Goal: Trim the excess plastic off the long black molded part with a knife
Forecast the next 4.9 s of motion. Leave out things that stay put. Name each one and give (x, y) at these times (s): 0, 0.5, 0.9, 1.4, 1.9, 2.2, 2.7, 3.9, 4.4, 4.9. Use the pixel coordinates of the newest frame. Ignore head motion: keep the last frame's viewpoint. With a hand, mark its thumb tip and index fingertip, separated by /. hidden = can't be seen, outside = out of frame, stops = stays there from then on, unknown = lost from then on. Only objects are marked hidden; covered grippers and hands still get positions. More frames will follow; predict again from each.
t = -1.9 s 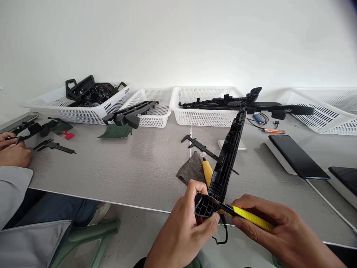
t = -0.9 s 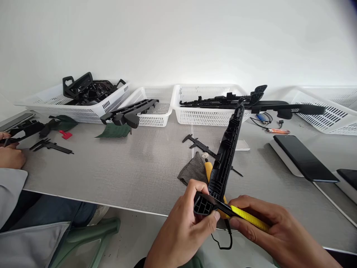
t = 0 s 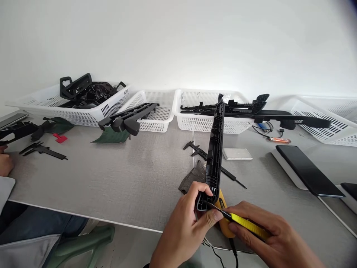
long black molded plastic part: (215, 154) (210, 144) (194, 142) (196, 142) (195, 142) (195, 142) (196, 142) (191, 139) stops
yellow utility knife: (242, 223) (233, 185) (214, 177) (219, 176) (219, 175) (219, 175) (220, 174) (221, 172) stops
left hand: (222, 207)/(211, 198) (206, 187)/(200, 184) (203, 185)/(192, 178) (205, 183)/(195, 179) (205, 182)/(198, 179) (205, 183)/(197, 179) (205, 181)/(196, 179) (201, 177)/(190, 177) (198, 172)/(192, 174) (198, 173)/(192, 174)
right hand: (225, 221)/(219, 220) (216, 183)/(212, 180) (211, 185)/(215, 178) (206, 180)/(220, 181) (206, 179)/(220, 181) (205, 179)/(220, 182) (207, 174)/(221, 179) (206, 172)/(223, 176) stops

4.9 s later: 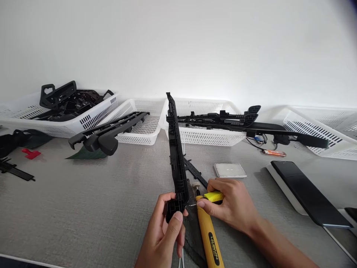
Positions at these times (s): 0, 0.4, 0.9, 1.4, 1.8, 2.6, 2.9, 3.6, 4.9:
long black molded plastic part: (177, 158) (178, 158) (180, 158) (182, 159) stops
yellow utility knife: (212, 197) (212, 197) (212, 195) (211, 197) (211, 197) (209, 204) (210, 201) (210, 201) (213, 196)
left hand: (182, 206)/(179, 200) (184, 208)/(180, 199) (186, 208)/(181, 199) (188, 210)/(183, 202) (191, 213)/(188, 203) (196, 215)/(189, 204) stops
right hand: (194, 198)/(214, 201) (194, 198)/(213, 201) (194, 196)/(213, 201) (194, 197)/(213, 203) (194, 202)/(211, 204) (192, 211)/(210, 208) (192, 207)/(210, 205) (192, 206)/(210, 206) (195, 196)/(214, 202)

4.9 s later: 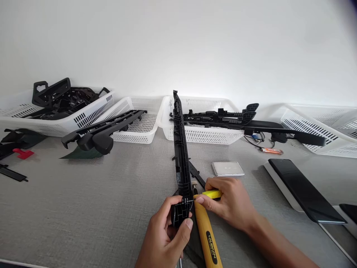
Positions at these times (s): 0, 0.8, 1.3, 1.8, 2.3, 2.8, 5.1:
left hand: (196, 215)/(186, 202) (192, 213)/(185, 202) (191, 212)/(186, 201) (190, 212)/(186, 201) (194, 217)/(190, 204) (197, 223)/(191, 205) unknown
right hand: (193, 195)/(212, 201) (192, 197)/(212, 201) (193, 197)/(215, 201) (194, 191)/(217, 199) (193, 196)/(214, 202) (192, 200)/(214, 205) (192, 203)/(214, 200)

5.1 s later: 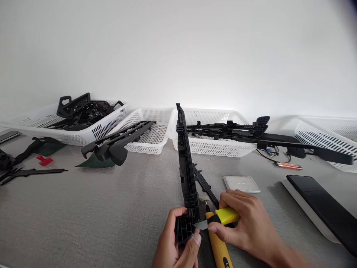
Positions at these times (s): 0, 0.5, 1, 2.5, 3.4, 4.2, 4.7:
long black molded plastic part: hidden hidden (192, 171) (201, 164) (204, 164) (201, 163) (206, 165)
yellow utility knife: (223, 217) (227, 210) (228, 206) (227, 197) (228, 189) (215, 180) (235, 181)
right hand: (206, 221)/(229, 219) (208, 208)/(231, 217) (209, 201)/(231, 213) (210, 190)/(226, 202) (212, 181)/(226, 193) (212, 177)/(211, 181) (215, 175)/(216, 180)

